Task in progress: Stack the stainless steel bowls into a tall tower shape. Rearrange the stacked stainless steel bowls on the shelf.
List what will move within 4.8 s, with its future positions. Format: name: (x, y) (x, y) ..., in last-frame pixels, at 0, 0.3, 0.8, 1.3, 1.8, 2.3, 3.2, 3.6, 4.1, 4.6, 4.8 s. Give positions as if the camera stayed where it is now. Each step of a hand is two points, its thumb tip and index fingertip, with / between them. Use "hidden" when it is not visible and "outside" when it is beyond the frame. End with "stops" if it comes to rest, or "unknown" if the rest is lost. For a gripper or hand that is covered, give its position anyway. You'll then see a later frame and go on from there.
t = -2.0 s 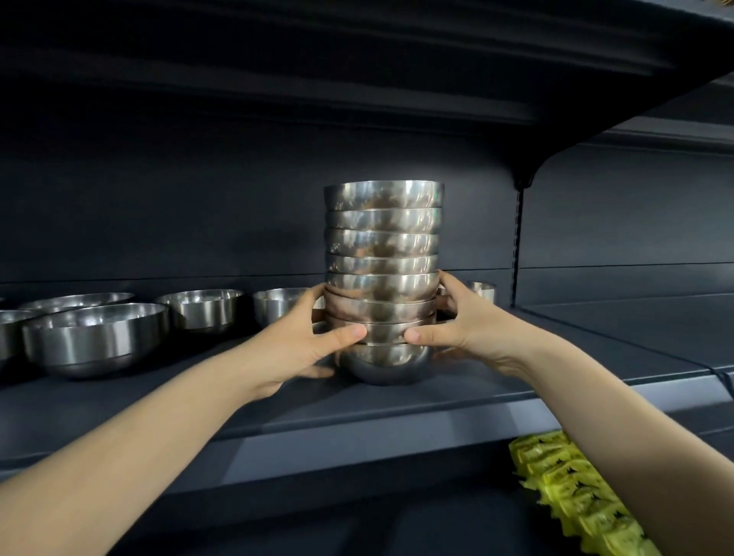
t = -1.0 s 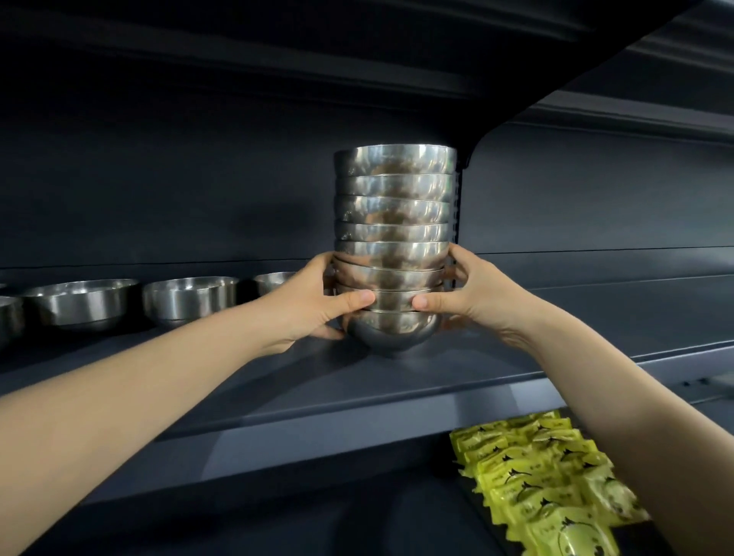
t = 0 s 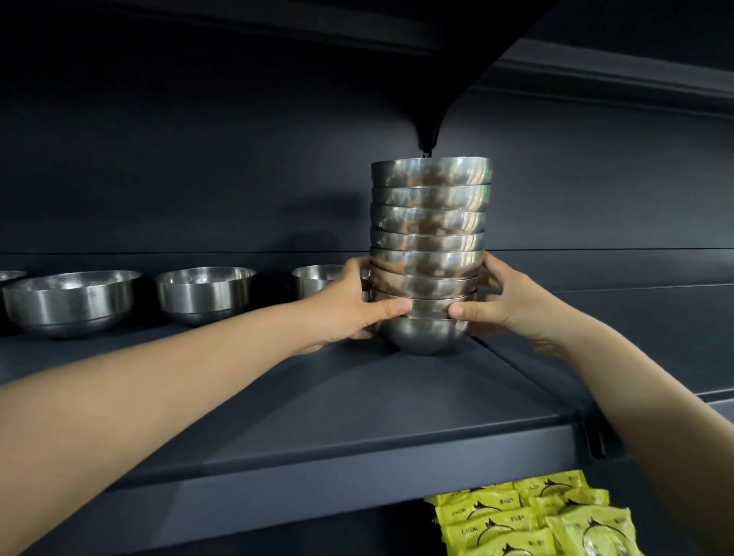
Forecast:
straight-sided steel bowl: (319, 282) (319, 282) (319, 282) (319, 282) (319, 282) (329, 288) (239, 219) (182, 245) (197, 261) stops
left hand: (410, 298)/(391, 272) (414, 302)/(392, 264) (326, 311)/(316, 280) (108, 294)/(112, 281) (248, 256)/(252, 241) (302, 279)/(307, 258) (224, 220)/(224, 209) (171, 243)/(162, 242) (181, 263)/(170, 263) (178, 265)/(173, 248) (158, 267)/(157, 239)
right hand: (451, 314)/(449, 270) (450, 320)/(441, 280) (452, 333)/(465, 328) (282, 305)/(297, 312) (283, 274)/(303, 280) (313, 288)/(356, 271) (240, 225)/(268, 215) (188, 247)/(208, 244) (203, 256)/(225, 249) (201, 258)/(230, 259) (208, 259)/(240, 257)

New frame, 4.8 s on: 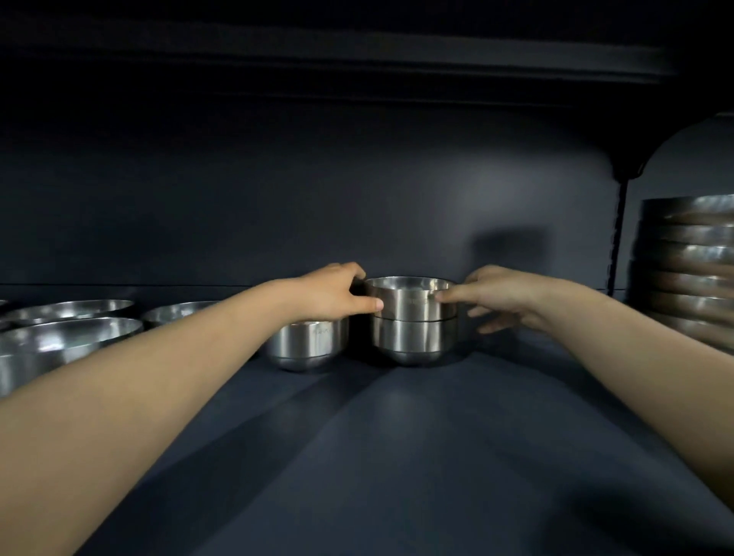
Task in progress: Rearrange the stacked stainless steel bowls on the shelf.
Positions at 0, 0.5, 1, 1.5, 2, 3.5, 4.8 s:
straight-sided steel bowl: (411, 299) (413, 299) (421, 301) (423, 271) (348, 234) (302, 252) (92, 226)
straight-sided steel bowl: (413, 340) (413, 340) (410, 340) (418, 313) (337, 278) (282, 293) (8, 276)
straight-sided steel bowl: (306, 343) (306, 343) (306, 343) (306, 343) (306, 343) (282, 335) (10, 327)
left hand: (382, 303)/(364, 274) (382, 303)/(359, 267) (396, 330)/(382, 282) (407, 300)/(385, 270) (322, 263)/(310, 245) (268, 286)/(260, 267) outside
right hand: (430, 296)/(446, 294) (409, 303)/(442, 277) (418, 333)/(434, 303) (430, 300)/(445, 281) (354, 263)/(370, 252) (284, 317)/(315, 286) (10, 314)/(98, 274)

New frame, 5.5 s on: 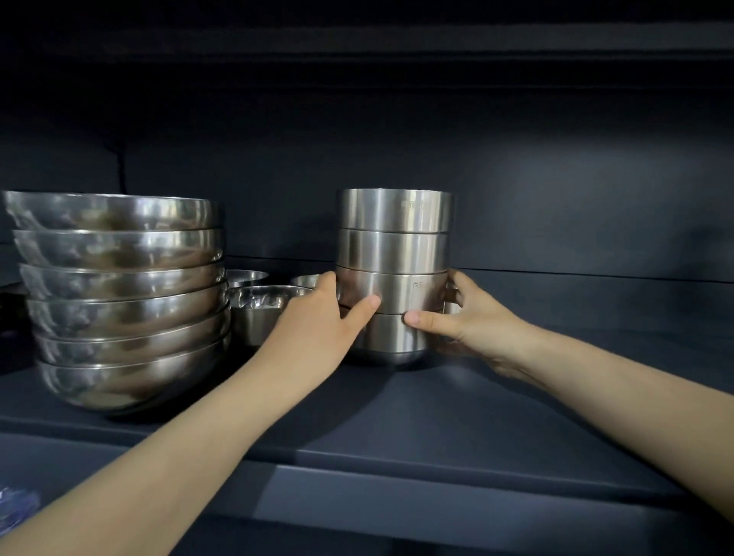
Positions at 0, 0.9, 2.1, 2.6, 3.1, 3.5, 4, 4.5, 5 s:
straight-sided steel bowl: (395, 211) (469, 198) (451, 187) (451, 185) (475, 180) (608, 184) (665, 191) stops
straight-sided steel bowl: (393, 252) (466, 254) (450, 222) (449, 217) (473, 214) (605, 220) (663, 226) stops
straight-sided steel bowl: (391, 293) (459, 308) (448, 254) (446, 250) (470, 247) (599, 256) (658, 262) stops
straight-sided steel bowl: (390, 338) (460, 370) (449, 283) (445, 282) (468, 279) (594, 290) (652, 298) stops
straight-sided steel bowl: (463, 307) (463, 307) (463, 307) (450, 313) (470, 313) (595, 326) (651, 336) (646, 328) (646, 328)
left hand: (376, 290)/(349, 286) (446, 351)/(408, 309) (436, 272)/(404, 249) (432, 267)/(402, 251) (456, 264)/(419, 246) (588, 273)/(533, 251) (651, 283)/(582, 263) (587, 335)/(568, 319) outside/(126, 486)
right hand: (400, 315)/(418, 278) (505, 381)/(479, 323) (462, 288)/(464, 256) (461, 284)/(463, 262) (478, 292)/(485, 257) (616, 306)/(615, 269) (672, 315)/(667, 287) (702, 348)/(684, 320) (505, 506)/(493, 401)

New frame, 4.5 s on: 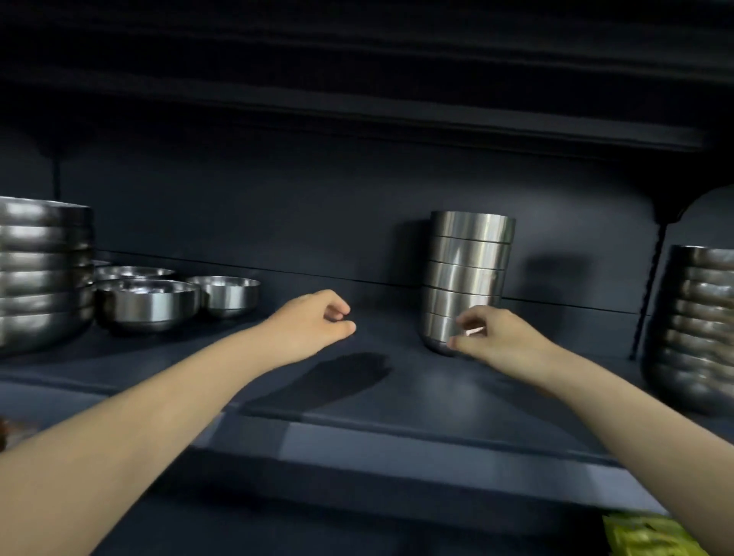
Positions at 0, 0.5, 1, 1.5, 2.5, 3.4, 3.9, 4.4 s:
stack of six steel bowls: (41, 275) (41, 275) (41, 275) (41, 275) (94, 282) (330, 309) (331, 298) (331, 298)
left hand: (355, 324)/(351, 312) outside outside outside outside/(19, 306) (272, 355)/(285, 333) (225, 364)/(245, 332) outside/(14, 355)
right hand: (444, 339)/(451, 321) (183, 402)/(226, 351) (5, 363)/(68, 330) outside/(16, 309) (0, 347)/(84, 309) (313, 377)/(334, 335) (302, 389)/(353, 352) (176, 370)/(198, 360)

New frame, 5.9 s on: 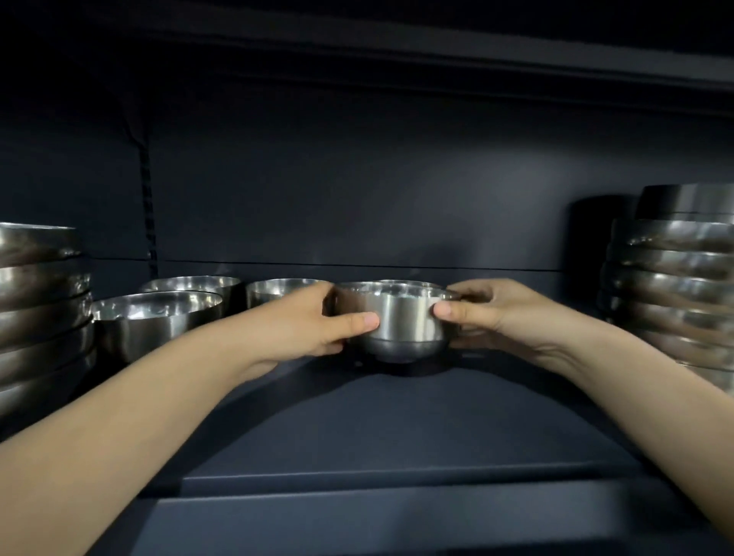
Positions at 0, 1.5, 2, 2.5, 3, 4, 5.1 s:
small steel bowl: (393, 320) (412, 275) stops
small steel bowl: (279, 292) (279, 292) (279, 292) (296, 304) (298, 304) (351, 218) (411, 251)
left hand: (379, 319)/(376, 306) (395, 277)/(378, 271) (321, 276)/(311, 259) (255, 306)/(243, 285) (270, 320)/(252, 300) (319, 230)/(307, 200) (397, 256)/(373, 224)
right hand: (438, 319)/(427, 309) (425, 270)/(438, 269) (396, 267)/(399, 257) (315, 300)/(336, 285) (285, 305)/(311, 296) (339, 212)/(369, 215) (411, 245)/(427, 238)

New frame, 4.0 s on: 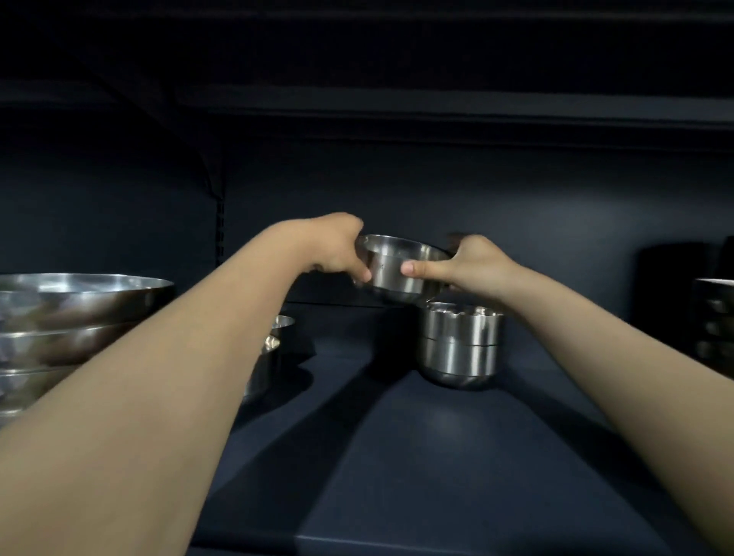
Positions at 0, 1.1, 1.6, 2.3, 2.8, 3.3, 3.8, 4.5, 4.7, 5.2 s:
small steel bowl: (401, 268) (461, 298) stops
stack of five steel bowls: (75, 335) (75, 335) (75, 335) (75, 335) (75, 335) (75, 335) (68, 379) (97, 378) (151, 374) (326, 365)
left hand: (370, 279)/(359, 250) (446, 305)/(421, 270) (412, 312)/(401, 283) (85, 509)/(142, 420) unknown
right hand: (392, 266)/(418, 265) (460, 294)/(476, 285) (472, 310)/(478, 287) (396, 517)/(408, 424) outside/(209, 550) (2, 552)/(108, 476) outside/(38, 400) (27, 467)/(123, 398) (61, 475)/(188, 400) (311, 445)/(358, 381)

